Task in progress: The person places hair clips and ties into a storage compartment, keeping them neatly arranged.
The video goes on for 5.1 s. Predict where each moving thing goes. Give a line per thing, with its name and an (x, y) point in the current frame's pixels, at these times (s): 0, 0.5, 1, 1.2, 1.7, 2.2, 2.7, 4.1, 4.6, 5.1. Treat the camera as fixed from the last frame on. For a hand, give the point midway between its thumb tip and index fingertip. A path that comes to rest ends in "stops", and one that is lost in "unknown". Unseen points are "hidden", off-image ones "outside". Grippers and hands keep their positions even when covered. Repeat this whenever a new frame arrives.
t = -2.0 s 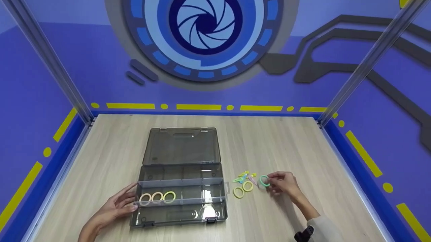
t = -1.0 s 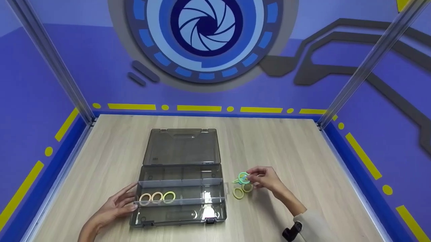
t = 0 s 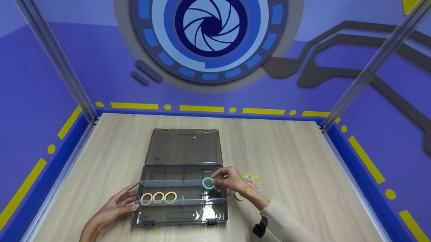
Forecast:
teal hair tie: (208, 183) (194, 190) (187, 195) (185, 195) stops
right hand: (214, 183) (201, 190) (194, 194) (192, 194) (189, 196) (193, 193) (212, 190) (241, 196) (241, 199) (242, 193)

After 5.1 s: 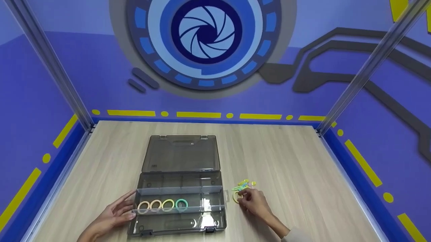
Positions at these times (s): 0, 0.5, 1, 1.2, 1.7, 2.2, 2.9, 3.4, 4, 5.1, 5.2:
pale yellow-green hair tie: (237, 197) (235, 201) (238, 201) (238, 200) (233, 197) (226, 196) (203, 197) (196, 200) stops
right hand: (241, 199) (240, 200) (241, 200) (241, 199) (237, 194) (231, 194) (209, 196) (202, 200) (200, 201) (241, 188) (244, 189)

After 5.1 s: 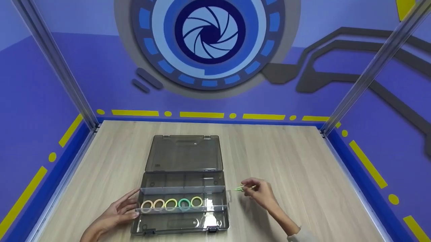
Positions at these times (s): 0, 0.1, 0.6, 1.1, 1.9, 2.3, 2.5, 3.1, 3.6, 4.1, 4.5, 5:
yellow hair tie: hidden hidden (249, 191) (251, 191) (253, 197) (252, 196) (248, 193) (226, 194) (215, 196) (210, 198) (208, 199) (209, 202)
right hand: (244, 188) (247, 189) (254, 192) (258, 193) (256, 194) (257, 194) (252, 191) (231, 191) (221, 194) (215, 195) (212, 196) (213, 198)

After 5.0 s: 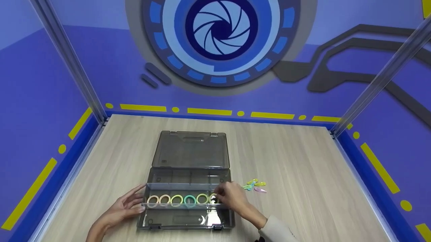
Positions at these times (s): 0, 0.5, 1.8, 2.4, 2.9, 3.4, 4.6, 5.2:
pink hair clip: (260, 190) (260, 190) (258, 188) (258, 188) (255, 184) (253, 179) (201, 173) (187, 174)
right hand: (219, 196) (220, 195) (261, 193) (261, 192) (262, 191) (253, 181) (204, 175) (191, 175)

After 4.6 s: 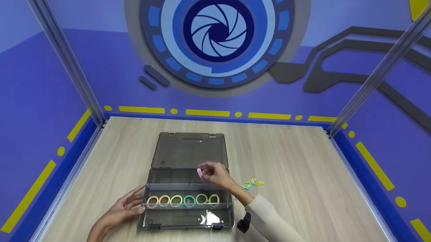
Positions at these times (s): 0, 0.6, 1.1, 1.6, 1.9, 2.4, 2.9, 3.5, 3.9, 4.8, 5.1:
pink hair clip: (200, 173) (186, 174) (176, 174) (166, 178) (162, 181) (157, 184) (157, 184) (155, 182) (155, 182) (166, 181) (167, 182)
right hand: (203, 175) (190, 175) (180, 176) (170, 180) (168, 181) (167, 184) (168, 183) (161, 185) (162, 186) (171, 185) (173, 183)

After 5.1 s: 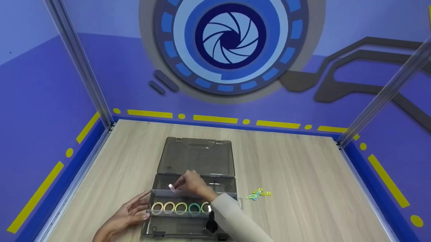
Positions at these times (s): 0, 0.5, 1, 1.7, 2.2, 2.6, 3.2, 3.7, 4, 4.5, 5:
light green hair clip: (251, 196) (251, 196) (251, 196) (251, 196) (251, 197) (254, 198) (259, 200) (252, 189) (239, 181) (219, 176) (202, 180)
right hand: (179, 189) (206, 176) (249, 177) (261, 193) (254, 199) (255, 205) (261, 200) (253, 188) (239, 180) (221, 177) (204, 180)

